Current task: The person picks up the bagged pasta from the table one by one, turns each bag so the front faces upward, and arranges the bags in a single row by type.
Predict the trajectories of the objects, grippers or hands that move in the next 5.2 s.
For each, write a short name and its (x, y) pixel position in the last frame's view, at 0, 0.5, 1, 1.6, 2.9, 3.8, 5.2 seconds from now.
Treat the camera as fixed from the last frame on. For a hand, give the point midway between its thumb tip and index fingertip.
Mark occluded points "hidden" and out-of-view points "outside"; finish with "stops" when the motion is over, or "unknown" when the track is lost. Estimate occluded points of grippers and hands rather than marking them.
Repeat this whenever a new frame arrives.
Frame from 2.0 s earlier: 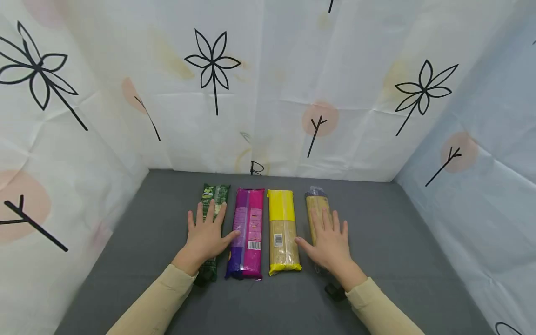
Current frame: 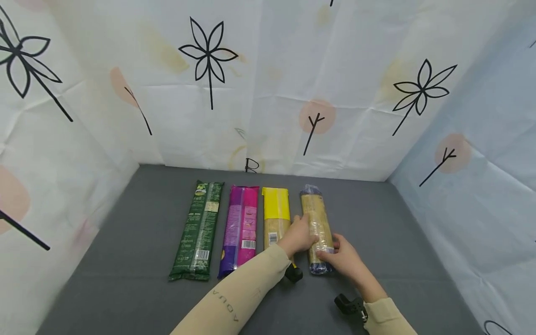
clear and blue spaghetti bag: (317, 228) (317, 228) (317, 228) (316, 227) (299, 211) (303, 223) (329, 225)
left hand: (313, 226) (313, 227) (313, 226) (315, 226) (298, 206) (300, 212) (327, 250)
right hand: (324, 245) (322, 247) (322, 247) (321, 246) (305, 241) (314, 231) (337, 237)

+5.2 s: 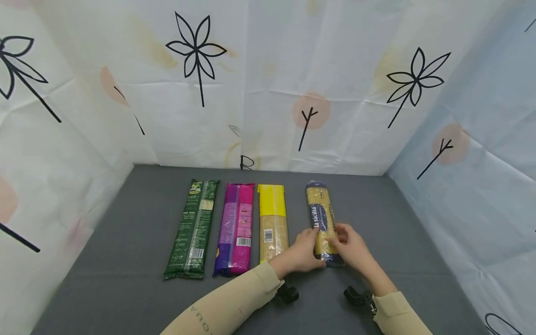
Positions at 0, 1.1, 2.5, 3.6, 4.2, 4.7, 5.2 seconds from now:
clear and blue spaghetti bag: (323, 221) (324, 207) stops
left hand: (322, 246) (321, 230) (271, 203) (269, 209) stops
right hand: (332, 233) (332, 222) (298, 221) (279, 235) (276, 237) (274, 235) (275, 230)

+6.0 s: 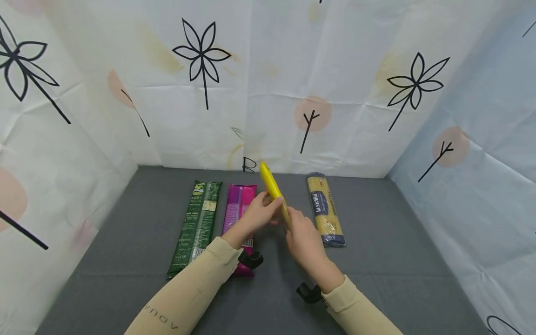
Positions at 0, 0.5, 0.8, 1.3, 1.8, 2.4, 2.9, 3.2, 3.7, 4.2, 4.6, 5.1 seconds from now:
yellow spaghetti bag: (279, 202) (275, 211) (276, 213) (273, 221) (276, 226) (285, 208) (291, 203) stops
left hand: (277, 195) (266, 199) (266, 199) (265, 199) (269, 206) (281, 213) (291, 219) (286, 218) (285, 222) (285, 222) (285, 228) (255, 207)
right hand: (285, 221) (278, 227) (278, 231) (288, 224) (284, 229) (294, 209) (298, 202) (296, 205) (296, 209) (295, 208) (296, 208) (280, 208)

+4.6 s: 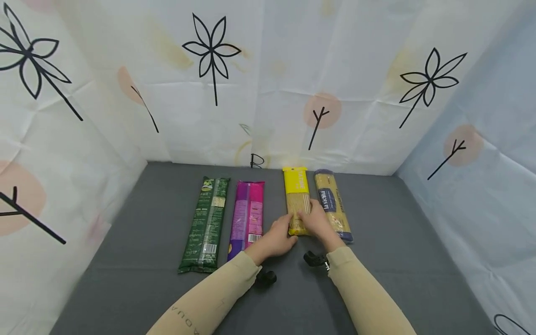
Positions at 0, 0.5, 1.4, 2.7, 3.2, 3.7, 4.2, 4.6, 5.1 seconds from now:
pink and purple spaghetti bag: (247, 224) (247, 224) (248, 224) (252, 218) (254, 211) (255, 201) (254, 196) (253, 198) (249, 202)
left hand: (294, 225) (264, 204) (247, 186) (236, 173) (233, 167) (233, 162) (232, 167) (230, 171) (223, 177)
right hand: (304, 206) (289, 205) (254, 235) (259, 228) (264, 219) (267, 211) (265, 212) (262, 216) (256, 223)

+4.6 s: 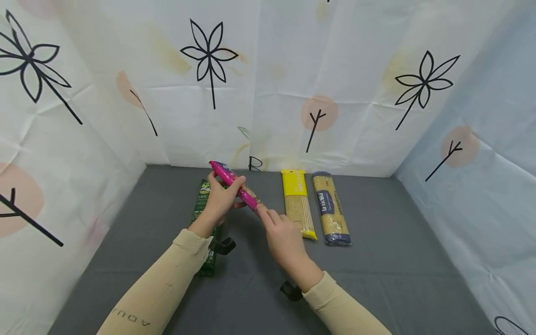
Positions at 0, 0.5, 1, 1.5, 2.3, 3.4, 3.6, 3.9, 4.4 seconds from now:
pink and purple spaghetti bag: (250, 200) (246, 204) (244, 205) (242, 210) (244, 217) (257, 207) stops
left hand: (228, 173) (220, 179) (219, 176) (221, 175) (232, 180) (250, 212) (250, 209) (249, 209) (245, 213)
right hand: (259, 217) (253, 225) (250, 229) (257, 227) (253, 232) (263, 218) stops

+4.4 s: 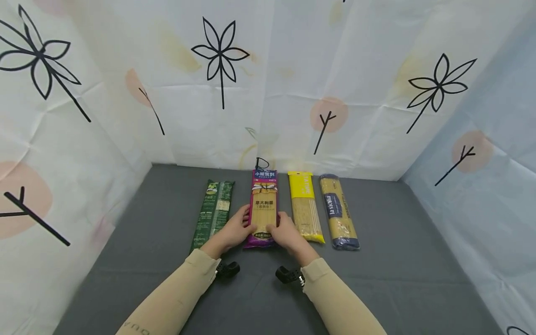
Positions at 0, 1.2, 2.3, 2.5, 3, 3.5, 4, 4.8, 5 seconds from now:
dark green spaghetti bag: (212, 225) (212, 225) (212, 225) (210, 226) (210, 227) (210, 231) (212, 227) (223, 213) (224, 212)
left hand: (252, 214) (252, 215) (222, 185) (221, 189) (220, 187) (216, 187) (209, 177) (211, 161) (212, 161)
right hand: (269, 221) (269, 220) (223, 228) (219, 233) (218, 239) (217, 240) (219, 235) (227, 232) (228, 232)

